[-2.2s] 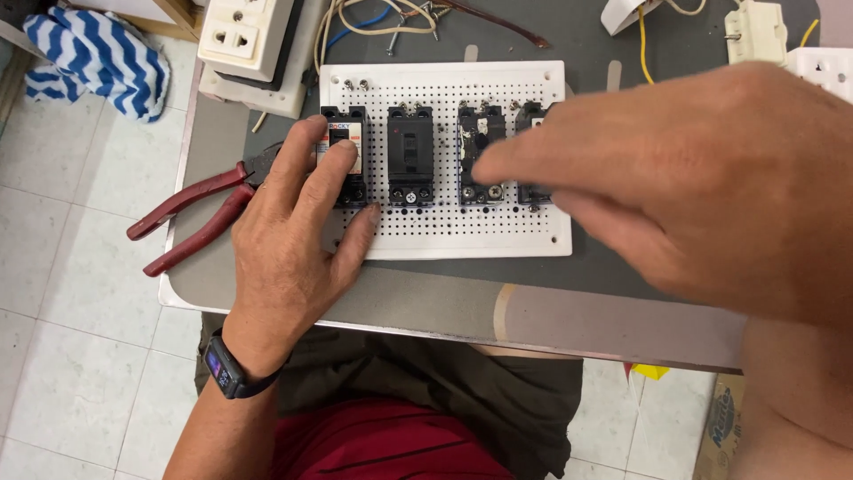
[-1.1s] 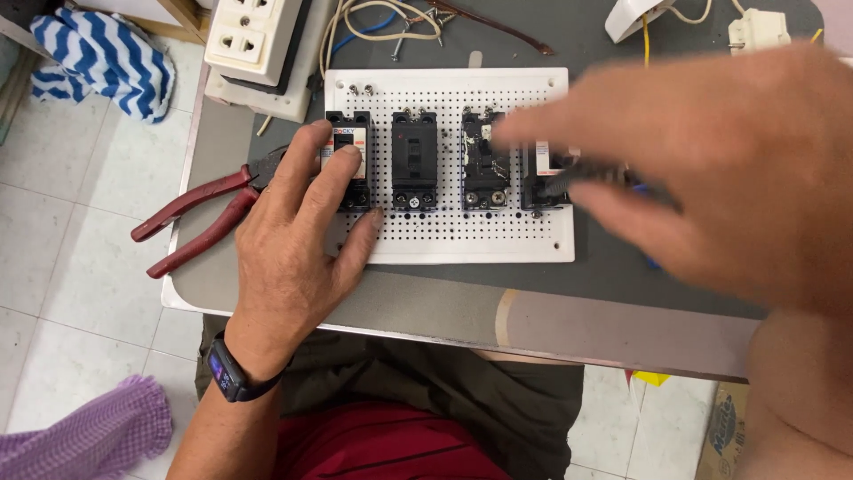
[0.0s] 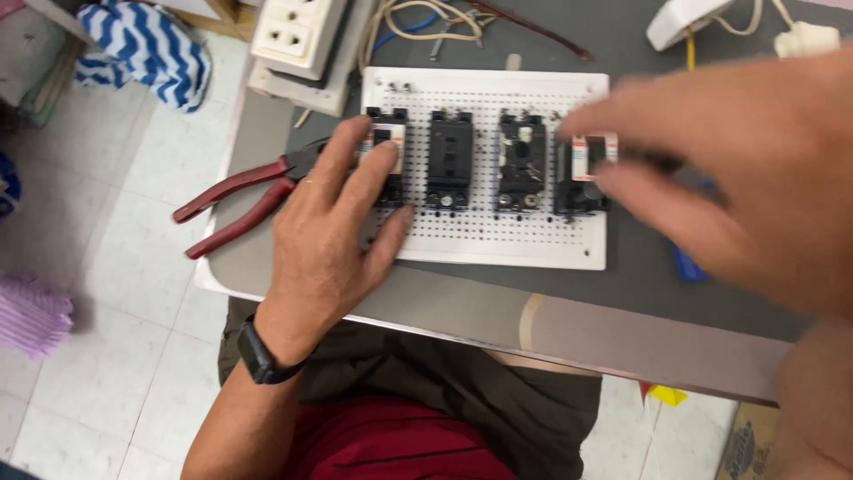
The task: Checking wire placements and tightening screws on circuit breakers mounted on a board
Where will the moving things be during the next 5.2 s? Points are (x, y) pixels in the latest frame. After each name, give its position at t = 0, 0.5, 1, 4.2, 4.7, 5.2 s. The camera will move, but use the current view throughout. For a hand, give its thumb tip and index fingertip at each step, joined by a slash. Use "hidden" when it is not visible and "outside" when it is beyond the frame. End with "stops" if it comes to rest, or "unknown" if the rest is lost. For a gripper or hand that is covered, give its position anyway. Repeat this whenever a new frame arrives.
black screwdriver with blue cap: (653, 167) (642, 175) (670, 153) hidden hidden hidden
right hand: (602, 164)/(573, 132) (629, 182)/(584, 138) (589, 162)/(593, 128) unknown

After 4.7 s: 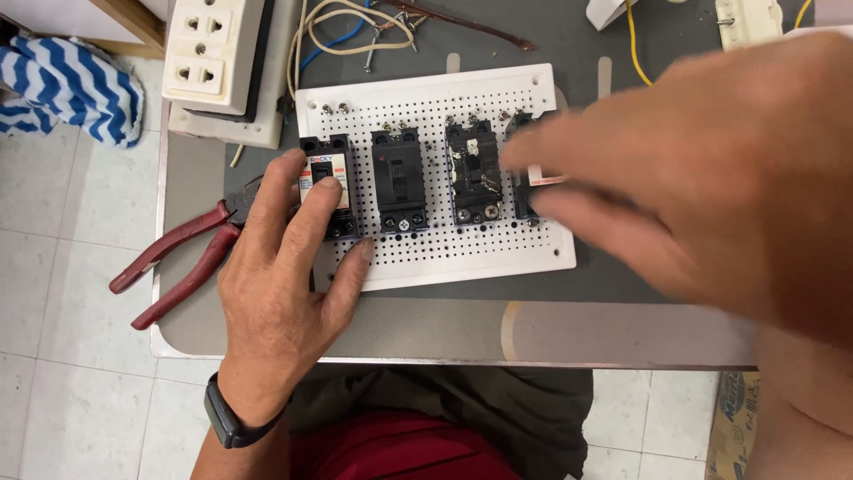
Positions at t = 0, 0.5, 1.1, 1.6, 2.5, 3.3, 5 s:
black screwdriver with blue cap: hidden hidden (594, 174) (596, 167) (599, 166) (621, 157) hidden
left hand: (361, 236)/(331, 186) (362, 236)/(331, 186) (362, 236)/(331, 186) (363, 237)/(331, 186) (363, 238)/(332, 185) (357, 249)/(321, 193) (432, 198)/(424, 161)

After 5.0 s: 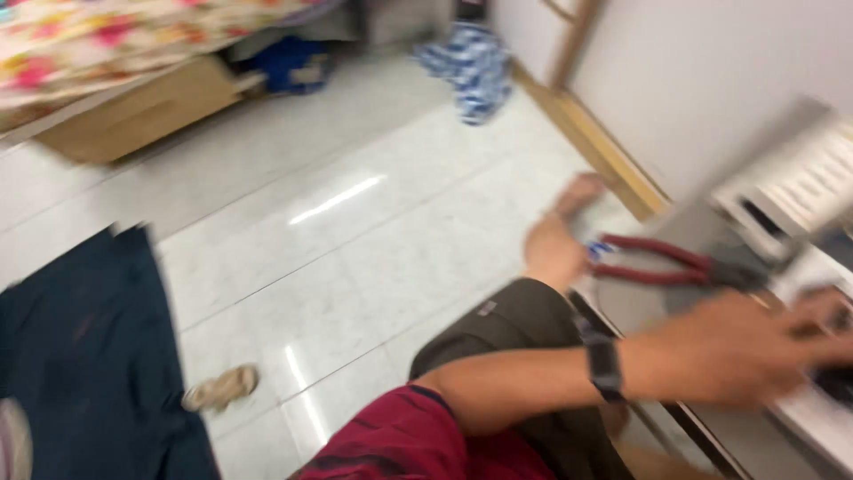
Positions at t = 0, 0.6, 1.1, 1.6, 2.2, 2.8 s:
left hand: (794, 369)/outside (718, 343)/(828, 318) (766, 376)/(843, 325) (773, 374)/outside (766, 372)/outside (756, 368)/(848, 327)

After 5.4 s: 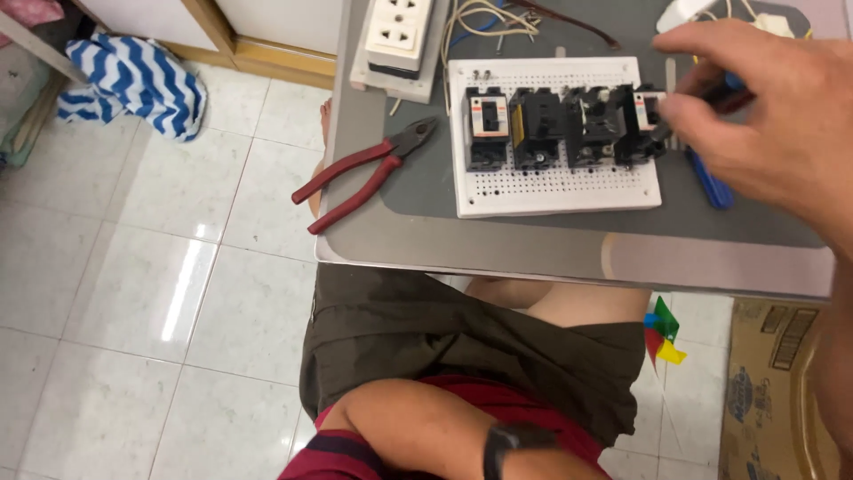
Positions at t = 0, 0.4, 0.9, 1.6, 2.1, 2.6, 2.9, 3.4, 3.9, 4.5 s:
black screwdriver with blue cap: (696, 112) (713, 115) (706, 115) (698, 117) (698, 116) (710, 103) (707, 106) (700, 112) stops
left hand: outside (385, 332)/(378, 301) (500, 392)/(515, 370) (517, 214)/(505, 152) (515, 208)/(509, 149) (516, 206)/(510, 155) (514, 206)/(506, 159) stops
right hand: (677, 91)/(663, 47) (699, 85)/(693, 49) (707, 105)/(679, 53) (706, 96)/(675, 65) (704, 102)/(659, 74) (699, 79)/(687, 52) (689, 76)/(689, 57) (709, 103)/(660, 68) (672, 68)/(683, 51) (708, 92)/(666, 54)

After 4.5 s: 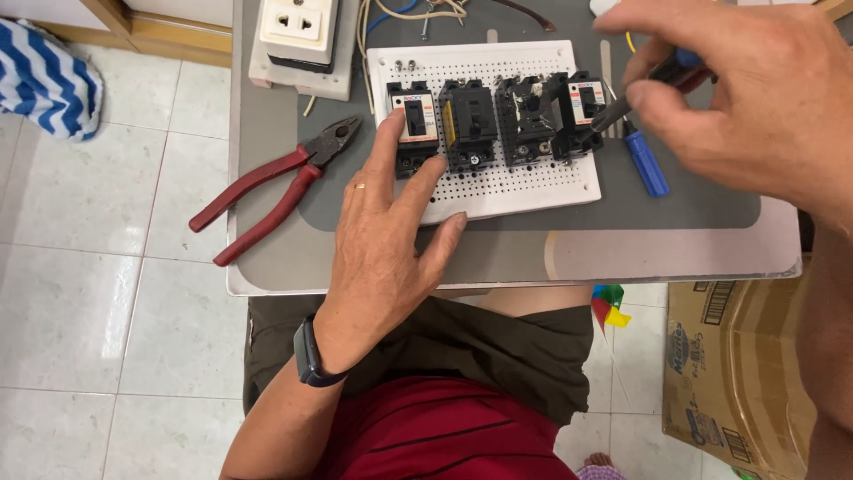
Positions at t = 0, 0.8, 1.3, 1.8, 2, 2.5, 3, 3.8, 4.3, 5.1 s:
black screwdriver with blue cap: (642, 93) (637, 92) (636, 96) (646, 99) (659, 105) (708, 124) (672, 140) (668, 123) (676, 117) (683, 110)
left hand: (457, 211)/(444, 164) (459, 212)/(443, 167) (458, 213)/(444, 166) (459, 214)/(445, 167) (462, 216)/(447, 167) (461, 216)/(446, 171) (459, 215)/(448, 171) (460, 215)/(448, 168) (467, 206)/(451, 175) (471, 197)/(456, 153)
right hand: (652, 76)/(608, 34) (630, 63)/(615, 46) (624, 58)/(628, 64) (616, 61)/(635, 33) (659, 92)/(653, 35) (711, 71)/(732, 55) (670, 103)/(688, 86) (673, 116)/(645, 65) (673, 130)/(656, 74) (648, 86)/(656, 73)

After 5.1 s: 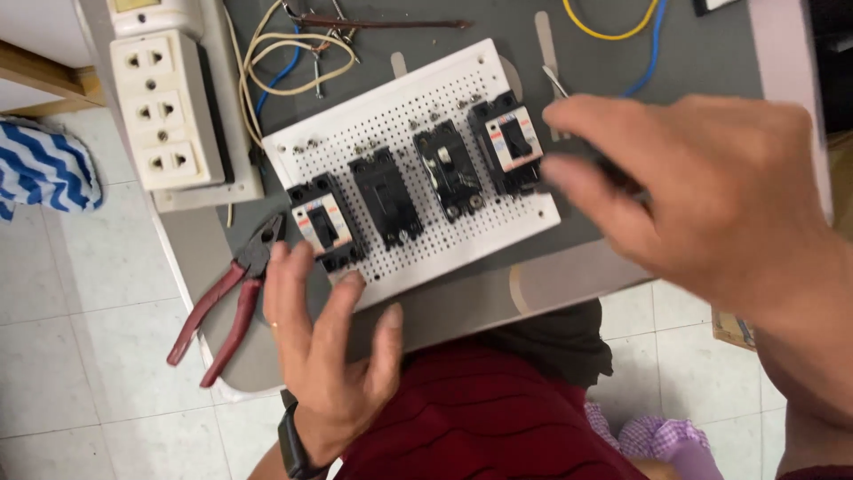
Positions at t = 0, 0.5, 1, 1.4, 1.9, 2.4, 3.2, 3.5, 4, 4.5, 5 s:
black screwdriver with blue cap: (600, 171) (576, 208) (569, 244) (564, 242) (590, 221) (646, 185) (615, 200) (595, 204) (582, 188) (566, 197) (585, 187)
white perforated board with circuit breakers: (411, 179) (410, 178) (400, 209) (399, 218) stops
left hand: (389, 311)/(357, 280) (477, 217)/(479, 125) (459, 241)/(449, 168) (446, 332)/(437, 320) (451, 311)/(440, 303) stops
right hand: (554, 146)/(562, 126) (575, 200)/(512, 126) (543, 216)/(491, 201) (572, 239)/(499, 205) (571, 188)/(562, 156) (653, 143)/(645, 86) (598, 162)/(594, 116) (605, 177)/(525, 130) (524, 163)/(516, 115) (581, 177)/(497, 141) (536, 165)/(516, 142)

